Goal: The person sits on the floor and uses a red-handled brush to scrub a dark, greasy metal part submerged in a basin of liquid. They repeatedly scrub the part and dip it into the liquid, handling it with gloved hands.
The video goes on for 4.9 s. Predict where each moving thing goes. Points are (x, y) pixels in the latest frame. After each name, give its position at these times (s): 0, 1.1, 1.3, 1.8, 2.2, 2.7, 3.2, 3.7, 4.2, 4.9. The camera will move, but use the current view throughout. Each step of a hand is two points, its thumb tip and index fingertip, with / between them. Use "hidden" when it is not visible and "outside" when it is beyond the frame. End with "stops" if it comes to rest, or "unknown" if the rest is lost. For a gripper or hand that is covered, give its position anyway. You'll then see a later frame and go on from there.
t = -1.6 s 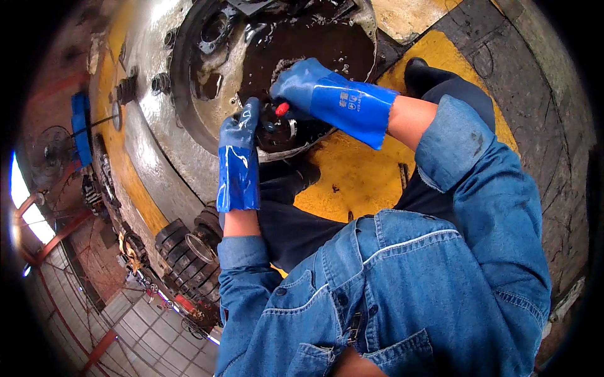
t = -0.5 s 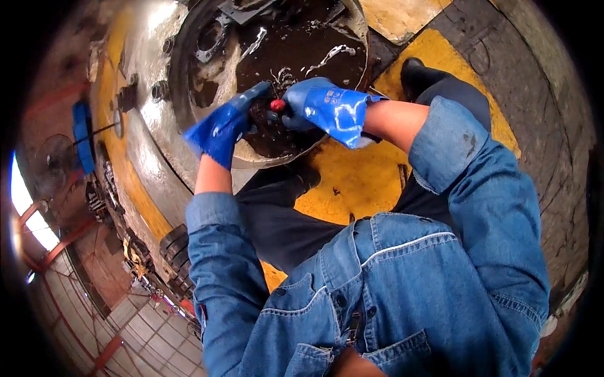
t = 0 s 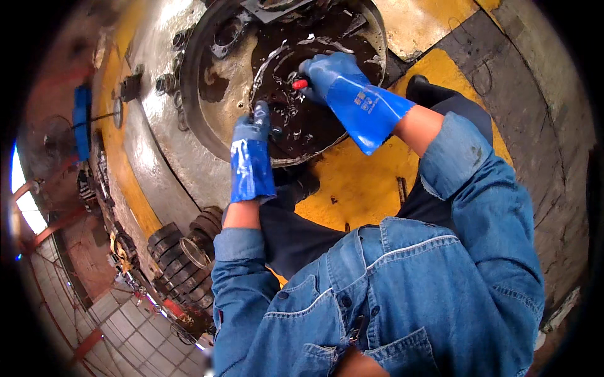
red-handled brush: (302, 83) (308, 78) (302, 96) (295, 93) (323, 68) (310, 74) (319, 62) (311, 50) (323, 44) (299, 77)
greasy metal flange with ring opening: (281, 121) (282, 121) (286, 120) (285, 125) (279, 115) (266, 106) (270, 107) (285, 109) (286, 110) (281, 99)
left hand: (267, 104)/(268, 116) (264, 95)/(265, 112) (266, 94)/(271, 110) (276, 93)/(277, 109) (257, 95)/(266, 106) (248, 109)/(248, 99) (241, 101)/(253, 102) (261, 100)/(270, 105) (275, 104)/(276, 109) (259, 93)/(254, 85)
right hand: (304, 85)/(310, 77) (296, 93)/(308, 93) (295, 109)/(300, 103) (289, 100)/(298, 97) (309, 82)/(318, 84) (297, 81)/(306, 85) (304, 65)/(316, 65) (301, 47)/(299, 56) (309, 40)/(320, 45) (287, 84)/(286, 95)

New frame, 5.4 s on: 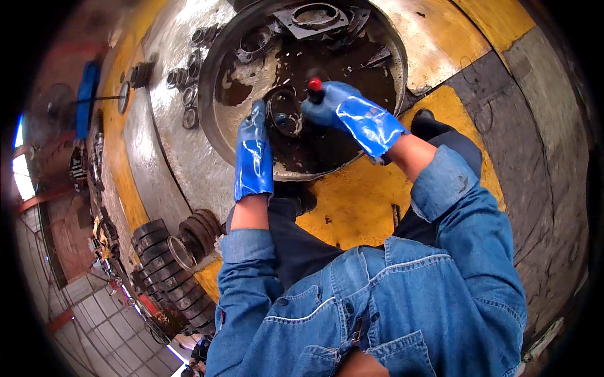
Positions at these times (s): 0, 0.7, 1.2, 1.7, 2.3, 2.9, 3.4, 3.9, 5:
red-handled brush: (314, 97) (315, 76) (326, 84) (313, 127) (315, 77) (303, 110) (343, 75) (334, 92) (330, 80)
greasy metal flange with ring opening: (285, 112) (289, 116) (284, 114) (282, 122) (285, 113) (265, 119) (275, 119) (273, 119) (288, 121)
left hand: (261, 103)/(275, 108) (253, 111)/(270, 113) (263, 124)/(259, 110) (251, 114)/(272, 114) (250, 106)/(265, 106) (244, 122)/(247, 113) (230, 112)/(255, 109) (232, 112)/(252, 109) (250, 108)/(271, 109)
right hand: (306, 103)/(316, 105) (292, 87)/(293, 87) (312, 84)/(320, 92) (305, 130)/(317, 137) (317, 86)/(305, 85) (292, 118)/(289, 121) (323, 75)/(329, 82) (316, 99)/(324, 104) (321, 81)/(327, 91)

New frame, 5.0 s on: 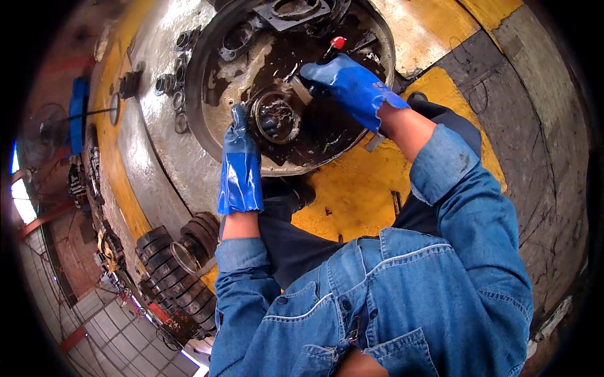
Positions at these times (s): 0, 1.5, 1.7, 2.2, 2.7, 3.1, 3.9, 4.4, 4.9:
red-handled brush: (314, 71) (353, 89) (361, 87) (359, 86) (357, 89) stops
greasy metal flange with ring opening: (276, 117) (286, 140) (288, 143) (299, 131) (289, 141) (287, 141) (291, 139) stops
left hand: (236, 108)/(258, 107) (256, 129)/(271, 134) (260, 123)/(281, 135) (277, 108)/(292, 125) (269, 116)/(291, 132) (271, 115)/(291, 134) (271, 112)/(291, 134) stops
right hand: (304, 73)/(312, 82) (337, 92)/(337, 85) (344, 90)/(344, 82) (345, 90)/(345, 82) (347, 89)/(346, 82) (348, 90)/(346, 82) (343, 91)/(345, 83) stops

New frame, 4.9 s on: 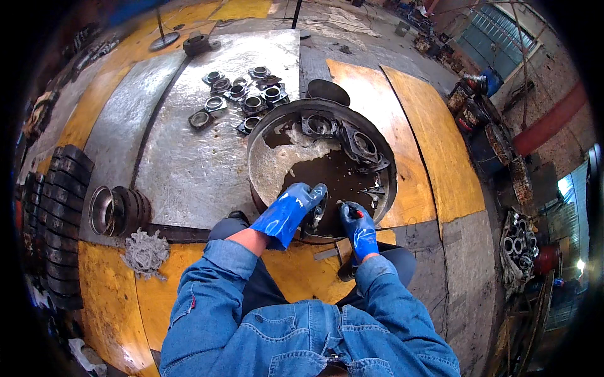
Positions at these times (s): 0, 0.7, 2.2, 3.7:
red-handled brush: (352, 212) (346, 209) (341, 205) (332, 216)
greasy metal flange with ring opening: (317, 208) (313, 208) (308, 207) (352, 142)
left hand: (327, 187)/(314, 205) (317, 187)/(310, 201) (304, 191)/(303, 196) (345, 153)/(355, 143)
right hand: (345, 207)/(347, 205) (341, 206)/(343, 204) (339, 203)/(341, 206) (332, 211)/(338, 207)

